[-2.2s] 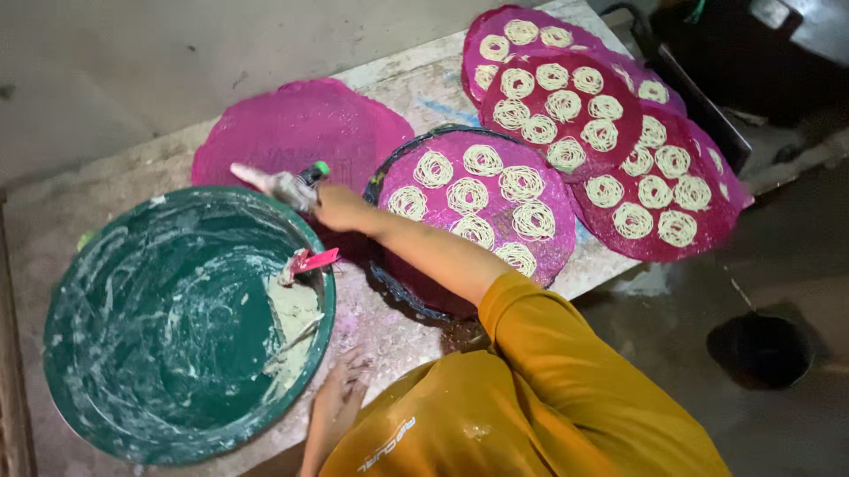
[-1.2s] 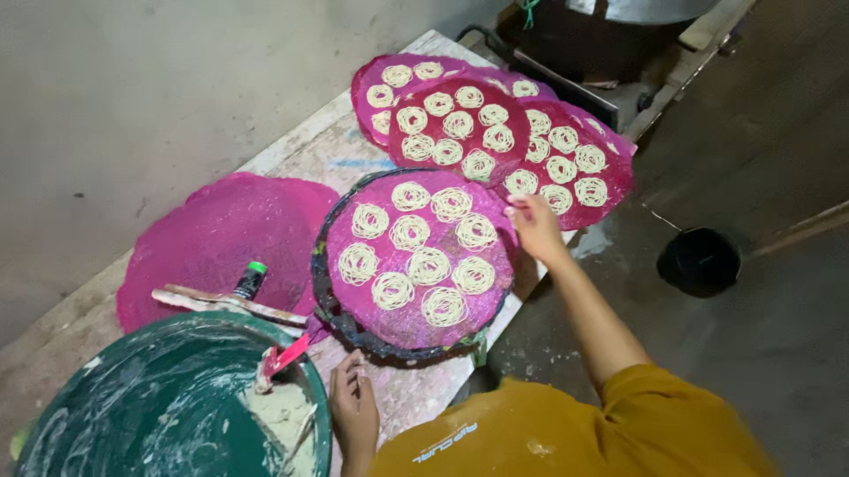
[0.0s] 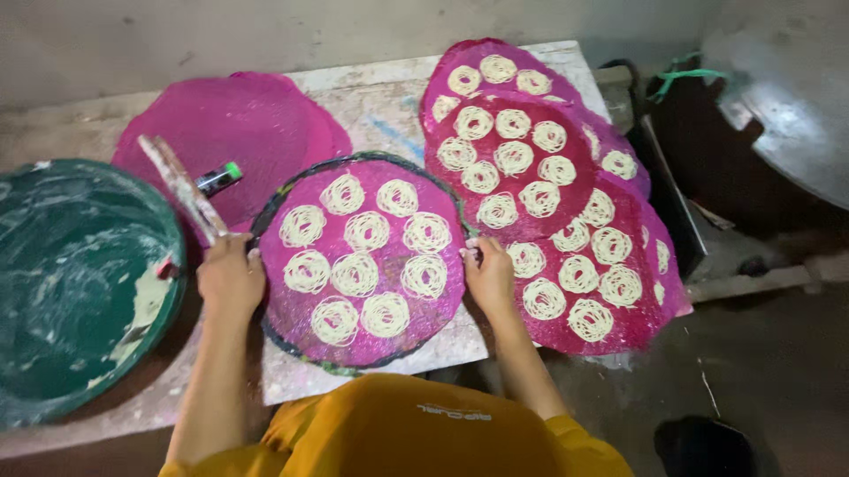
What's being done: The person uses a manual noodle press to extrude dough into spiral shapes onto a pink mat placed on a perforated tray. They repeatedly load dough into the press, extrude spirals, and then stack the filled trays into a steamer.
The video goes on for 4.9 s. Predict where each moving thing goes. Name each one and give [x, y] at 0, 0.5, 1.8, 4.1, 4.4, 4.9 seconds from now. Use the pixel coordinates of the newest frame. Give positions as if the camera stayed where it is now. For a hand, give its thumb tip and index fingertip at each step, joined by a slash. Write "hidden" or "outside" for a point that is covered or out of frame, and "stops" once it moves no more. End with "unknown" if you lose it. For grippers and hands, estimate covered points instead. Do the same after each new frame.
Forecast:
pink mat with raw dough spirals: [362, 262] [351, 257] [562, 355] [709, 258] [736, 259] [711, 253]
metal steamer lid: [793, 99] [793, 99] [793, 99] outside outside outside
left hand: [259, 252]/[250, 233] [266, 232]/[255, 218] [481, 233]/[475, 220] [688, 269]/[680, 243] [714, 266]/[712, 243] [699, 285]/[692, 262]
right hand: [466, 250]/[471, 245] [466, 247]/[472, 242] [686, 313]/[683, 307] outside outside outside

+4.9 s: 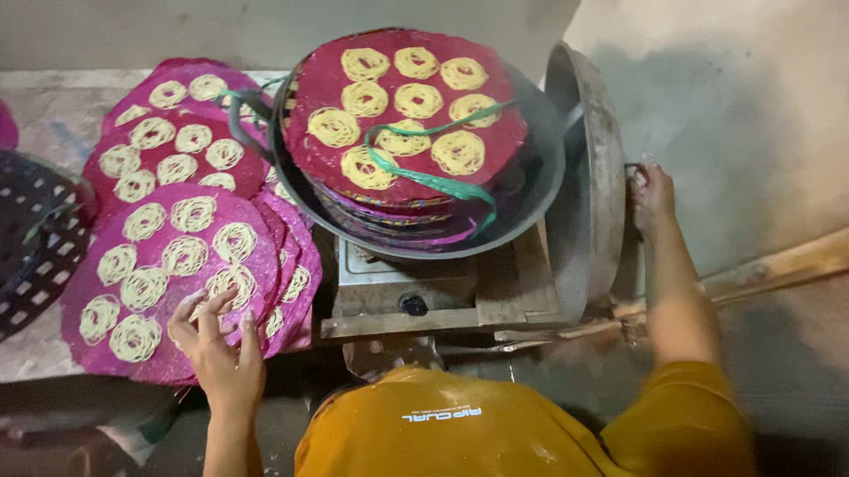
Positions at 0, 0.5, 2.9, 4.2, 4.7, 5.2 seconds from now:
pink mat with raw dough spirals: [172, 281] [168, 281] [155, 294] stops
metal steamer lid: [588, 183] [597, 184] [374, 267] [374, 267] hidden hidden
stack of steamer trays with green string handles: [401, 130] [401, 130] [327, 119] outside outside outside
left hand: [246, 321]/[232, 295] [238, 281]/[230, 257] outside outside outside outside
right hand: [647, 148]/[630, 157] [608, 174]/[610, 186] [626, 41]/[605, 62] [327, 114]/[316, 115] unknown

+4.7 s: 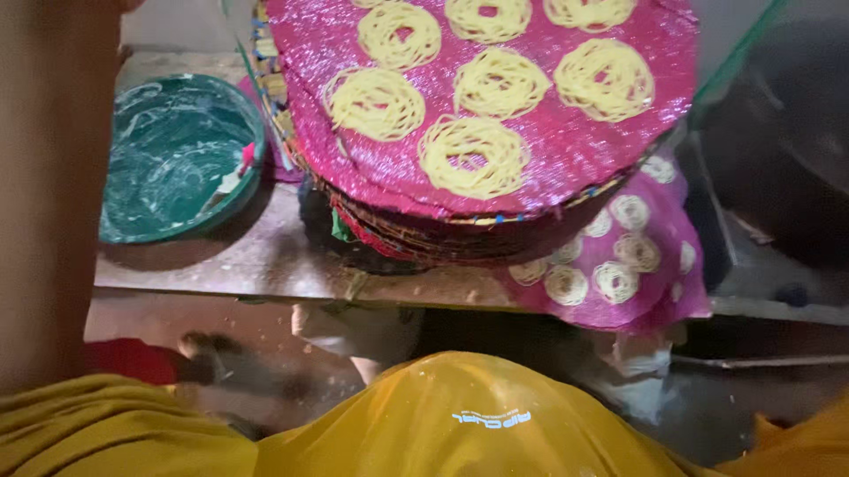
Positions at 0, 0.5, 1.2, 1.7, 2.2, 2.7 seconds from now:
stack of steamer trays with green string handles: [471, 93] [396, 162] [386, 185] [396, 181] [392, 178] [393, 170]
left hand: outside/[187, 36] [208, 51]/[220, 83] [161, 240]/[176, 241] [179, 227]/[196, 221] [200, 234]/[214, 226] [222, 237]/[237, 219]

